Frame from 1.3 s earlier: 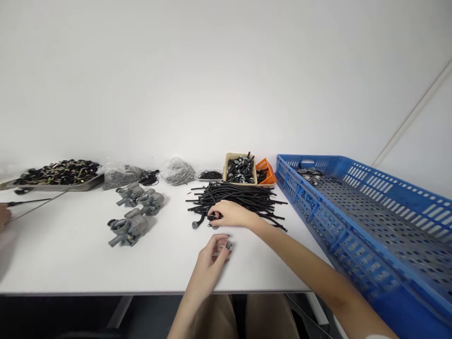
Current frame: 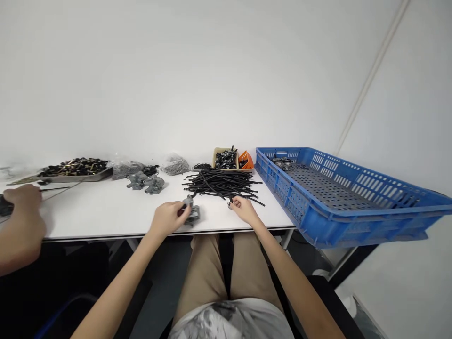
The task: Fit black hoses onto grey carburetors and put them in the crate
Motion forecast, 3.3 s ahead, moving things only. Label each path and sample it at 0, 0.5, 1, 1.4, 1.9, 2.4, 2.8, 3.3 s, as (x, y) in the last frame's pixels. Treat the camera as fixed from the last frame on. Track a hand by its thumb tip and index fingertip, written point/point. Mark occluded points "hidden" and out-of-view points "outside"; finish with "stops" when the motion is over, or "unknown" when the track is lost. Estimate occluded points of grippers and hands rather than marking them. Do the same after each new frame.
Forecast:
grey carburetor: (189, 212) (232, 200) stops
short black hose with grey cap: (230, 202) (243, 193) (238, 191) stops
left hand: (190, 207)/(183, 216) (237, 206)/(228, 190) stops
right hand: (231, 204)/(232, 206) (242, 192)/(239, 191) (239, 191)/(234, 186) (237, 192)/(236, 189) (238, 192)/(237, 190) (240, 191)/(236, 189) (237, 192)/(237, 190) (237, 195)/(238, 190)

